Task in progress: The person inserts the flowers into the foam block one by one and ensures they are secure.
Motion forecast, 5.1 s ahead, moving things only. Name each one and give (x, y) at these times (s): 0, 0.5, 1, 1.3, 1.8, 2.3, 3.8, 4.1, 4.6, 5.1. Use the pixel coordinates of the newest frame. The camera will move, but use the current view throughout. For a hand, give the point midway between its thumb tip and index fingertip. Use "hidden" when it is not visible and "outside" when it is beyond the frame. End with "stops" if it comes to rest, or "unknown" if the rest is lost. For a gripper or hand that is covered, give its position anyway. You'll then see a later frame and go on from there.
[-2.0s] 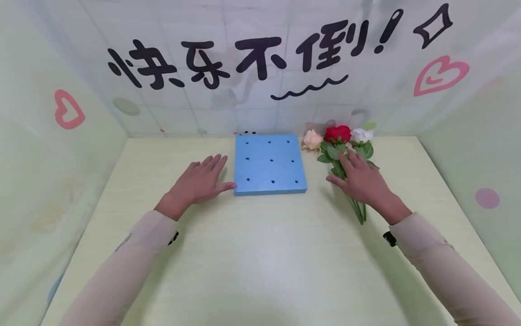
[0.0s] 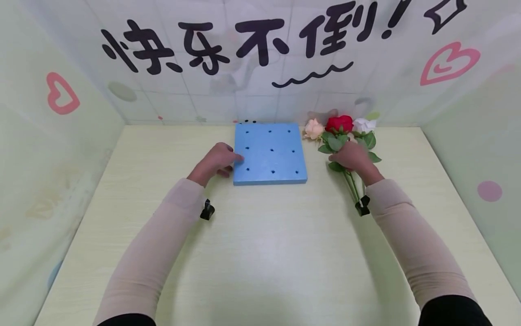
peach artificial rose: (328, 148) (328, 148) (329, 146) (329, 145) (331, 143) (334, 139) (331, 82) (328, 77) (308, 70) (287, 68)
right hand: (325, 162) (330, 161) (332, 160) (331, 157) (331, 153) (339, 153) (319, 103) (313, 98) (293, 89) (274, 85)

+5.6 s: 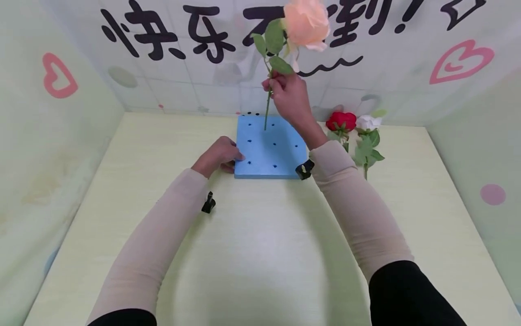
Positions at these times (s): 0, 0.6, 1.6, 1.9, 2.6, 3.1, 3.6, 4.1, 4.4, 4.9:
peach artificial rose: (274, 62) (255, 65) (245, 68) (244, 68) (238, 67) (240, 69) (242, 71) (241, 74) (242, 70) (248, 71)
right hand: (262, 81) (241, 83) (234, 86) (233, 87) (230, 87) (232, 84) (234, 90) (233, 93) (234, 95) (240, 95)

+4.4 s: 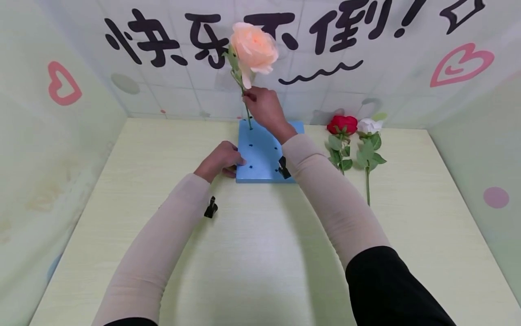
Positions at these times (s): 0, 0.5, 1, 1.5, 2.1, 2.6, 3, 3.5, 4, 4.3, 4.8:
peach artificial rose: (243, 75) (249, 76) (250, 77) (257, 77) (265, 77) (277, 80) stops
right hand: (236, 100) (241, 100) (243, 99) (246, 87) (257, 88) (285, 84) (305, 82) (337, 82) (348, 98) (347, 111) (343, 133)

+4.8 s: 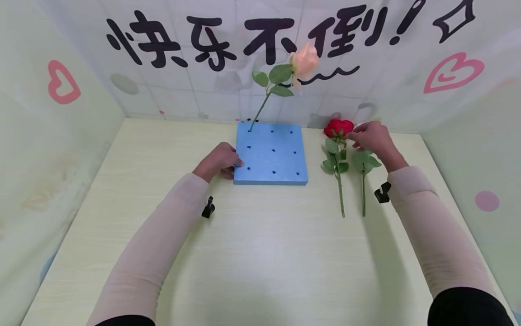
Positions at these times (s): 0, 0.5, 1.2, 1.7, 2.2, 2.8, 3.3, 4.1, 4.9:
red artificial rose: (337, 159) (337, 159) (337, 159) (336, 159) (338, 156) (345, 152) (352, 140) (360, 123) (364, 106)
right hand: (339, 137) (332, 152) (329, 160) (331, 158) (330, 155) (334, 146) (339, 140) (342, 125) (347, 109)

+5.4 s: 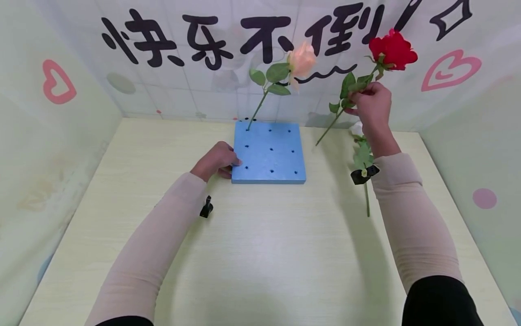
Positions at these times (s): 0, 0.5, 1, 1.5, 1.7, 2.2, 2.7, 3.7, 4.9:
red artificial rose: (359, 89) (349, 79) (340, 76) (324, 80) (320, 81) (311, 85) (304, 87) (297, 89) (299, 89)
right hand: (342, 91) (331, 80) (324, 82) (310, 84) (306, 84) (299, 88) (291, 91) (282, 91) (286, 94)

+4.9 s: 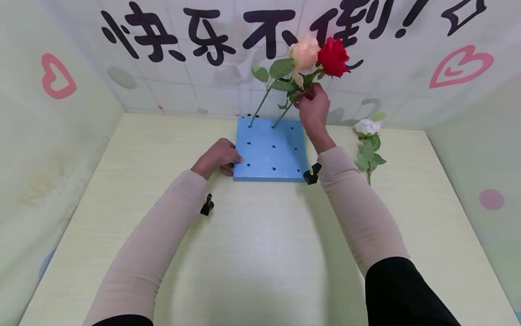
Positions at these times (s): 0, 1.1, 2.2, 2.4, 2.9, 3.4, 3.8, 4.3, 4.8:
right hand: (289, 90) (325, 85) (372, 99) (374, 106) (372, 121) (364, 136) (359, 145) (357, 151) (357, 153)

